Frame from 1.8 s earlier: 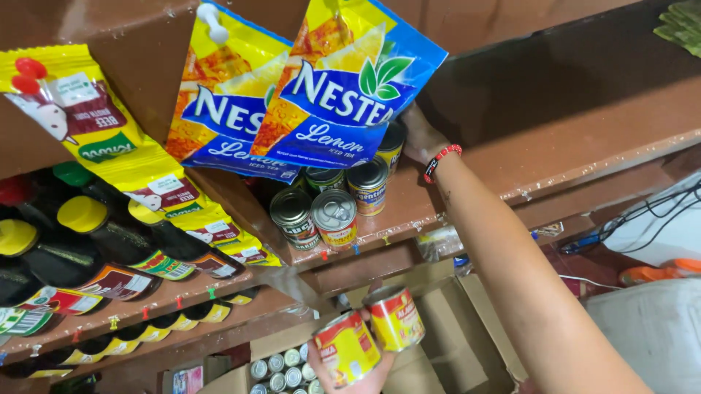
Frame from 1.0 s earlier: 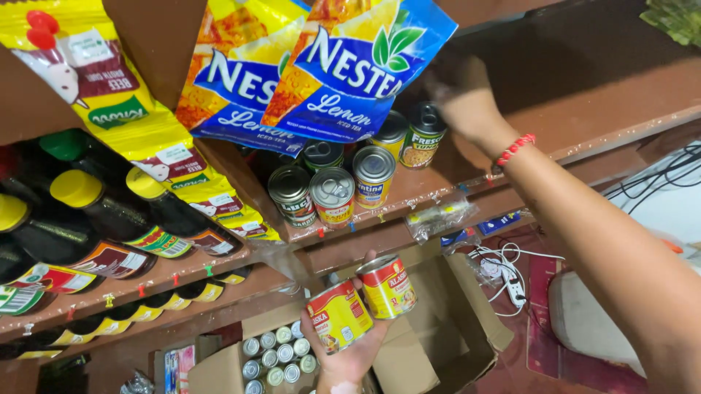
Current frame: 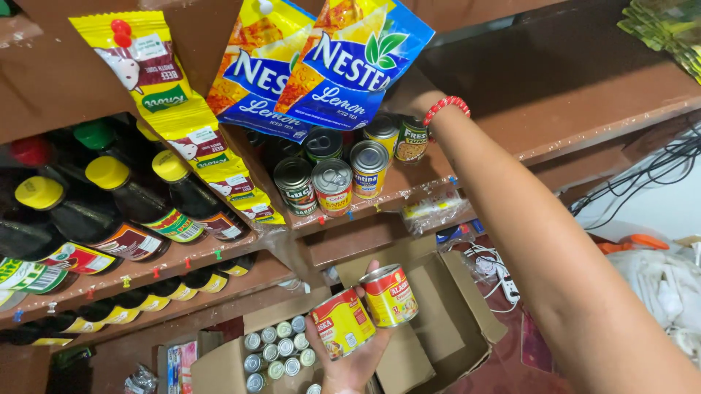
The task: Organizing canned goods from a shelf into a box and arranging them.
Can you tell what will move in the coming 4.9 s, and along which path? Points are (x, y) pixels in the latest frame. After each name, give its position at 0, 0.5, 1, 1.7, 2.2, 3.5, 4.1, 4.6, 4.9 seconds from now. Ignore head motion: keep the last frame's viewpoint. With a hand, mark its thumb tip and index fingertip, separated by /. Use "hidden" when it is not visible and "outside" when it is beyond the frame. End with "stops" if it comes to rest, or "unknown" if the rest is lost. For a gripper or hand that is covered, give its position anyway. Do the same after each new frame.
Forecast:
red and yellow Alaska milk can: (343, 324) (341, 328) (336, 336) (342, 387) outside outside (291, 393) outside (335, 363)
red and yellow Alaska milk can: (389, 295) (388, 300) (382, 309) (393, 357) outside outside (355, 357) (331, 367) hidden
left hand: (303, 318)/(356, 296) (300, 321)/(356, 299) (298, 331)/(352, 301) (300, 377)/(358, 345) outside outside outside/(289, 381) outside/(310, 377) outside/(312, 367)
right hand: (366, 107)/(369, 69) (370, 104)/(374, 96) (382, 103)/(388, 80) (444, 160)/(488, 109) outside/(407, 391) outside (360, 367)/(353, 344) outside/(307, 378) (338, 379)/(336, 354)

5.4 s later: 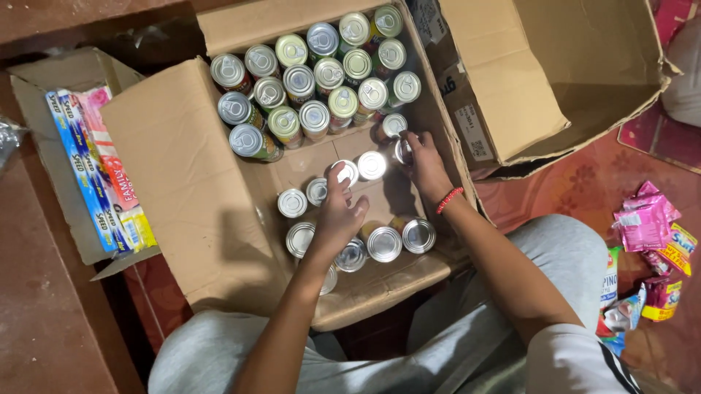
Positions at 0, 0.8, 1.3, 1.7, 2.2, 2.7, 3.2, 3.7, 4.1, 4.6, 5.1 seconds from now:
red and yellow Alaska milk can: (406, 150) (411, 148) (419, 165) stops
short silver-topped milk can: (345, 173) (345, 173) (345, 173) (345, 183) (371, 180) (390, 167) (392, 166) (391, 171) (395, 166) (397, 162) (390, 191)
left hand: (366, 198)/(342, 164) (357, 197)/(332, 162) (343, 193)/(321, 158) (341, 194)/(319, 157) (345, 192)/(321, 155) (345, 194)/(323, 157) (345, 195)/(324, 160) (345, 194)/(327, 160) (346, 192)/(326, 157) (344, 188)/(323, 153) (322, 180)/(306, 150)
right hand: (402, 169)/(403, 134) (418, 164)/(400, 141) (373, 189)/(359, 166) (353, 190)/(339, 170) (387, 186)/(367, 164) (362, 174)/(357, 160) (361, 176)/(365, 171) (362, 178)/(366, 174) (369, 174)/(372, 172) (367, 169)/(371, 161) (362, 175)/(361, 170)

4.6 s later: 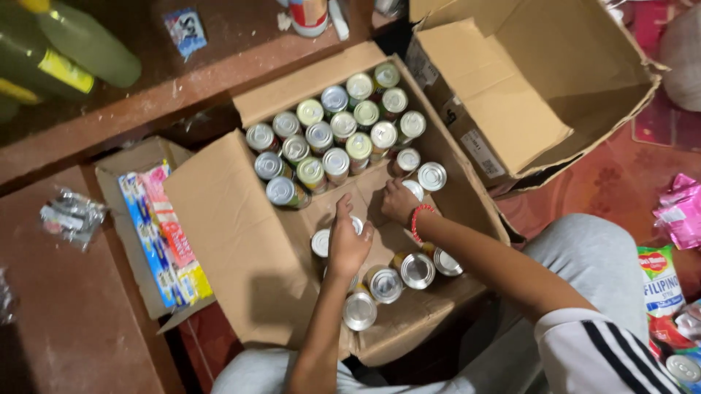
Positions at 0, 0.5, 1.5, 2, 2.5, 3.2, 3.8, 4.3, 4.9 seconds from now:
short silver-topped milk can: (411, 190) (400, 204) stops
short silver-topped milk can: (355, 227) (350, 228) (379, 216) (379, 216) hidden hidden hidden hidden hidden
short silver-topped milk can: (321, 243) hidden hidden hidden (373, 224) (379, 241) (376, 227) stops
left hand: (368, 224)/(346, 194) (347, 219)/(331, 193) (337, 219)/(332, 201) (329, 216)/(323, 202) (343, 214)/(361, 214) (354, 240)/(363, 236) (364, 286)/(372, 274) unknown
right hand: (390, 207)/(393, 199) (385, 213)/(384, 208) (335, 246)/(327, 224) (336, 255)/(322, 245) (389, 244)/(363, 215) (401, 252)/(371, 222) (454, 325)/(437, 288) unknown

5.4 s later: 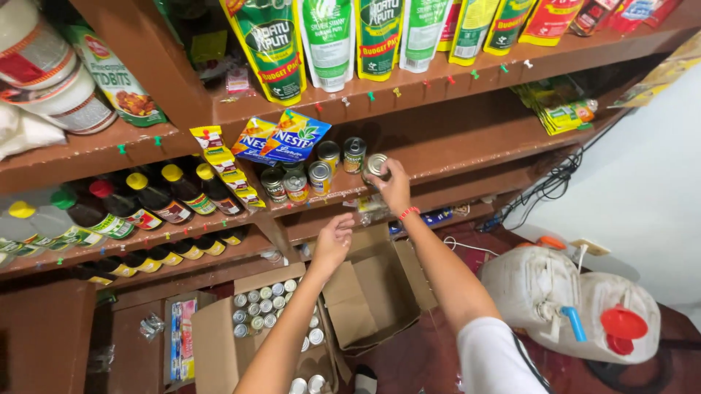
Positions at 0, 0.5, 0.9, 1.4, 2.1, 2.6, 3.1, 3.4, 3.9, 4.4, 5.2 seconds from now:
green Fresca tuna can: (354, 154) (354, 154) (360, 163) (318, 277) (306, 358) (302, 305) (306, 300) (304, 299) (292, 294) stops
green Lucky sardines can: (375, 170) (345, 229) (323, 253) (274, 313) outside (277, 324) (296, 310) stops
left hand: (350, 234)/(350, 214) (357, 225)/(349, 216) (306, 239)/(327, 237) (266, 305)/(281, 304) outside/(236, 390) (279, 327)/(273, 326) (303, 312)/(297, 305) (303, 310)/(298, 303) (295, 330)/(288, 320) (263, 367)/(268, 362) (297, 252)/(305, 240)
right hand: (369, 176)/(386, 172) (360, 179)/(360, 167) (351, 169)/(367, 165) (327, 273)/(330, 253) (312, 359)/(325, 349) (306, 315)/(312, 299) (310, 310)/(313, 298) (309, 310)/(311, 299) (310, 315)/(311, 308) (286, 352)/(289, 346) (333, 231)/(332, 224)

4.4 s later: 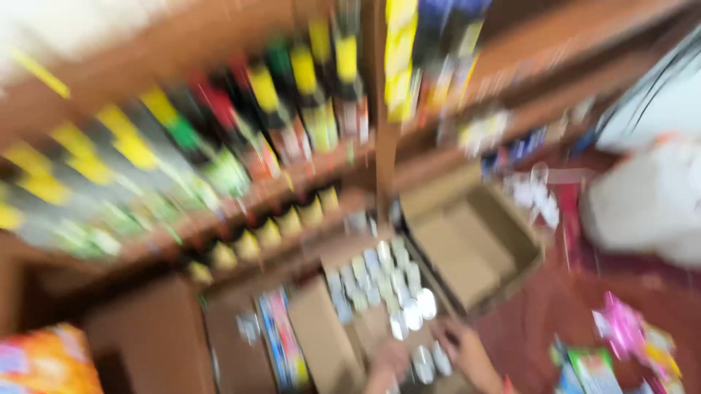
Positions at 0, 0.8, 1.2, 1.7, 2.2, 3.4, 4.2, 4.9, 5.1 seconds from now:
yellow and blue Argentina can: (471, 82) (471, 82) (476, 71) (517, 100) (498, 142) (359, 373) (361, 328) (386, 277) (395, 270)
yellow can with dark lid: (480, 44) (480, 44) (480, 44) (480, 44) (478, 43) (415, 306) (381, 305) (405, 263) (406, 258)
left hand: (394, 360)/(396, 353) (460, 191)/(462, 177) (452, 175)/(448, 159) (506, 140)/(461, 114) (498, 138)/(489, 133) (354, 358)/(352, 346) (370, 328)/(358, 331) (395, 286)/(384, 274) (405, 278)/(390, 268)
right hand: (435, 334)/(435, 327) (504, 153)/(501, 145) (473, 90)/(482, 66) (523, 94)/(535, 75) (478, 70)/(483, 31) (439, 293)/(429, 297) (388, 318)/(394, 304) (412, 277)/(416, 260) (412, 271)/(415, 254)

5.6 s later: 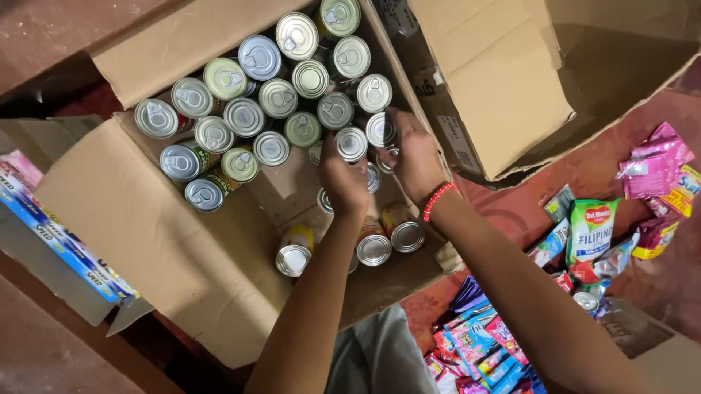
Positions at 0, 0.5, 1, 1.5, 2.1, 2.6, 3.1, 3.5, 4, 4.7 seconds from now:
yellow and blue Argentina can: (350, 143) (352, 150) (341, 144) (359, 143) (360, 144) (360, 144) (354, 142) (329, 187) hidden hidden
left hand: (364, 156)/(340, 129) (365, 169)/(325, 133) (345, 189)/(330, 160) (336, 196)/(323, 170) (332, 205)/(320, 175) (331, 207)/(319, 183) (326, 207)/(314, 182) (319, 233)/(315, 204) outside unknown
right hand: (384, 148)/(389, 108) (391, 163)/(401, 119) (377, 187)/(354, 153) (383, 177)/(350, 154) (377, 174)/(344, 152) (377, 173)/(344, 153) (381, 171)/(342, 148) (383, 235)/(369, 212) unknown

